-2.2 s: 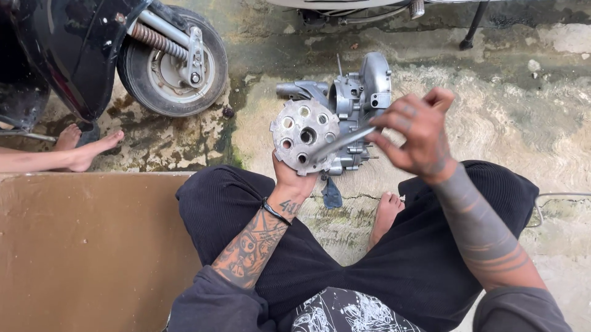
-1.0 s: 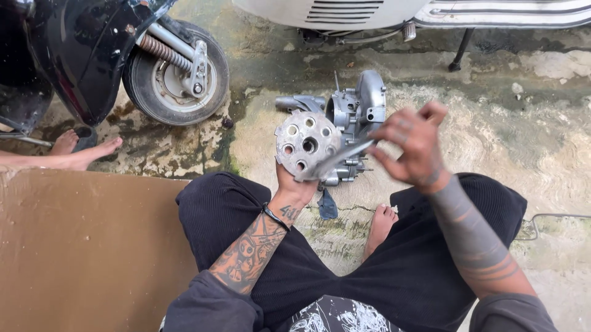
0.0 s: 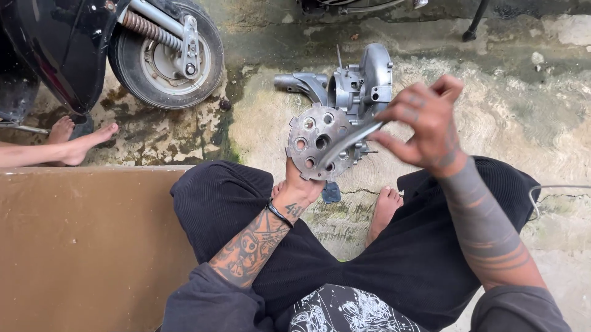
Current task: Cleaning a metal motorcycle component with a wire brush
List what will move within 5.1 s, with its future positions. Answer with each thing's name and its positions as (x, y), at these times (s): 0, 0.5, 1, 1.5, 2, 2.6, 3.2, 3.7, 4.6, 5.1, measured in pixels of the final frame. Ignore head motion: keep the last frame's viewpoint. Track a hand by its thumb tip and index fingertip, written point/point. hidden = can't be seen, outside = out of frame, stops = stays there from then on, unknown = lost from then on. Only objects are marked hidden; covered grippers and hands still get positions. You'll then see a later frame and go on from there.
round perforated metal clutch plate: (319, 141) (326, 147) (336, 154) (328, 146) (326, 147) (332, 151) (333, 154) (332, 156) (341, 159) (342, 163)
wire brush with red handle: (371, 127) (377, 123) (364, 164) (360, 171) (384, 131) (351, 187) (384, 136) (352, 182) (356, 172) (382, 126)
left hand: (279, 153)/(287, 151) (280, 154)/(289, 153) (282, 153)/(291, 152) (287, 158)/(295, 159) (289, 160)/(298, 161) (289, 162)/(298, 164) (292, 160)/(301, 163) (292, 161)/(301, 165) (295, 162)/(304, 168) (328, 143)/(340, 150)
right hand: (369, 135)/(378, 120) (376, 127)/(391, 113) (360, 138)/(388, 151) (352, 147)/(381, 158) (391, 98)/(410, 119) (345, 159)/(371, 174) (393, 105)/(408, 124) (345, 154)/(374, 169) (354, 144)/(378, 157) (388, 93)/(406, 116)

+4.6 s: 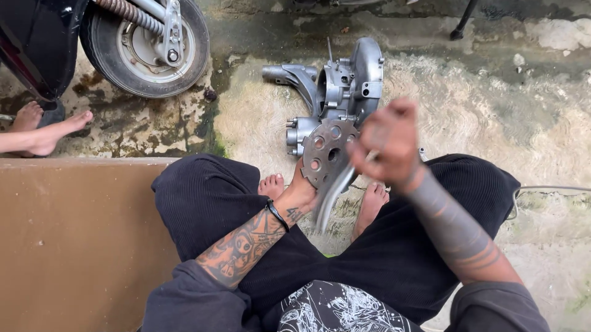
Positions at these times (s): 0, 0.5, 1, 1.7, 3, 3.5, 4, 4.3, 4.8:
round perforated metal clutch plate: (331, 155) (333, 159) (331, 159) (337, 163) (327, 161) (340, 169) (344, 167) (348, 165) (339, 162)
wire brush with red handle: (349, 170) (376, 123) (353, 158) (377, 123) (341, 181) (352, 155) (370, 128) (374, 127) (356, 152)
left hand: (284, 157)/(293, 163) (319, 138)/(330, 146) (322, 135)/(337, 138) (286, 143)/(300, 145) (286, 159)/(299, 161) (284, 162)/(297, 163) (282, 159)/(295, 160) (283, 161)/(295, 162) (284, 155)/(297, 156)
right hand: (348, 141)/(371, 154) (383, 89)/(401, 113) (354, 127)/(377, 142) (386, 90)/(402, 114) (337, 152)/(362, 169) (355, 125)/(375, 142) (378, 99)/(397, 118) (382, 96)/(400, 118) (359, 122)/(381, 138)

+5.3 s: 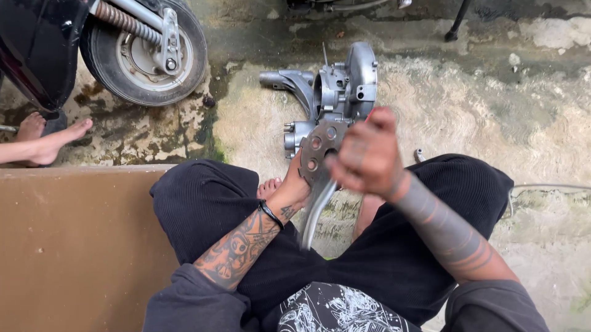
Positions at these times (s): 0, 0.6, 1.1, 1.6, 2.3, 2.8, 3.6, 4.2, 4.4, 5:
round perforated metal clutch plate: (323, 155) (321, 156) (314, 153) (313, 152) (311, 151) (309, 156) (316, 154) (326, 160) (324, 155) (322, 166)
wire brush with red handle: (331, 185) (346, 158) (328, 197) (362, 138) (362, 149) (352, 167) (333, 198) (367, 138) (341, 178) (333, 188)
right hand: (327, 158)/(354, 169) (348, 129)/(370, 144) (322, 168)/(349, 181) (365, 111)/(387, 126) (365, 121)/(385, 137) (351, 135)/(372, 150) (325, 170)/(350, 183) (371, 108)/(394, 124) (336, 152)/(359, 160) (331, 162)/(356, 172)

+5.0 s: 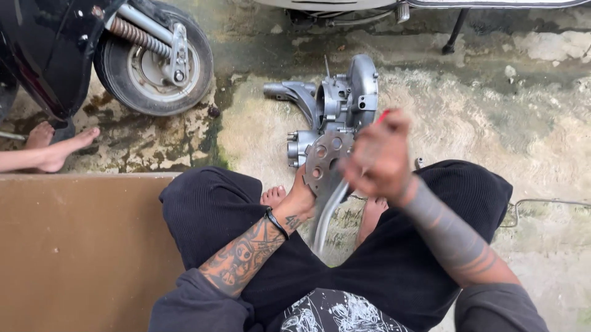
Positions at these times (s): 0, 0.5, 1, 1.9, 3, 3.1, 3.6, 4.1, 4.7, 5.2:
round perforated metal clutch plate: (329, 166) (329, 165) (343, 166) (341, 169) (335, 167) (330, 161) (336, 164) (332, 161) (324, 159) (334, 159)
wire brush with red handle: (343, 186) (344, 181) (379, 126) (354, 170) (347, 169) (335, 192) (365, 144) (361, 143) (350, 164) (376, 132)
left hand: (280, 165)/(290, 166) (282, 168)/(292, 171) (281, 166)/(291, 168) (288, 155)/(298, 158) (288, 155)/(297, 158) (289, 157)/(297, 160) (286, 159)/(295, 162) (288, 157)/(296, 161) (291, 170)/(298, 174) (288, 169)/(295, 172)
right hand: (341, 160)/(365, 171) (342, 152)/(363, 162) (388, 96)/(398, 117) (354, 139)/(377, 157) (346, 142)/(366, 154) (329, 165)/(353, 179) (366, 117)/(385, 134) (367, 112)/(384, 130) (352, 134)/(369, 149) (382, 103)/(396, 121)

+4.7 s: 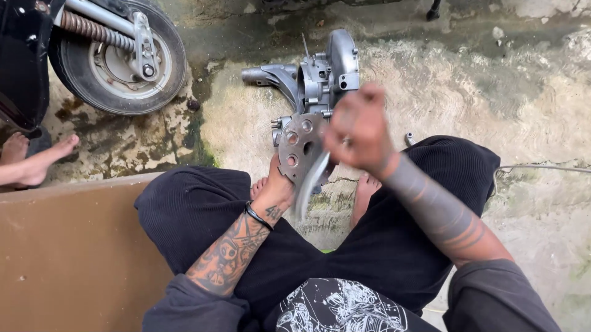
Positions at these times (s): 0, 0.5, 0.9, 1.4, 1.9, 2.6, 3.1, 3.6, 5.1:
wire brush with red handle: (324, 157) (349, 120) (345, 122) (314, 186) (334, 152) (323, 178) (349, 124) (320, 183) (317, 185)
left hand: (272, 165)/(280, 168) (269, 164)/(277, 167) (270, 168)/(279, 171) (272, 165)/(281, 167) (267, 169)/(275, 172) (265, 168)/(274, 171) (263, 166)/(271, 169) (267, 160)/(275, 164) (264, 156)/(271, 160)
right hand: (323, 125)/(343, 138) (351, 88)/(369, 105) (344, 91)/(368, 105) (303, 160)/(334, 170) (329, 124)/(351, 132) (316, 151)/(340, 160) (346, 93)/(369, 111) (312, 157)/(337, 166) (305, 163)/(333, 169)

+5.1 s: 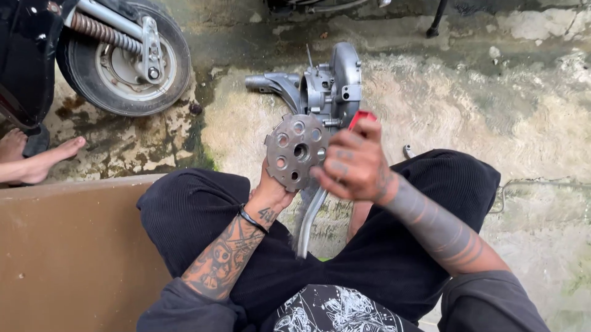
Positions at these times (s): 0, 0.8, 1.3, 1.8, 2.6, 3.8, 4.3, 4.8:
round perforated metal clutch plate: (298, 151) (305, 152) (307, 158) (301, 162) (306, 165) (311, 171) (313, 167) (310, 165)
wire brush with red handle: (321, 192) (325, 185) (350, 135) (316, 194) (315, 205) (334, 160) (337, 153) (313, 203)
left hand: (266, 162)/(273, 166) (263, 166)/(270, 170) (291, 155)/(298, 161) (293, 152)/(298, 162) (295, 149)/(306, 156) (302, 155)/(312, 161) (305, 149)/(317, 158) (298, 144)/(309, 152)
right hand: (311, 170)/(337, 177) (323, 153)/(341, 159) (342, 117)/(362, 130) (312, 164)/(335, 172) (312, 173)/(332, 181) (333, 138)/(353, 149) (332, 134)/(350, 146) (312, 168)/(334, 176)

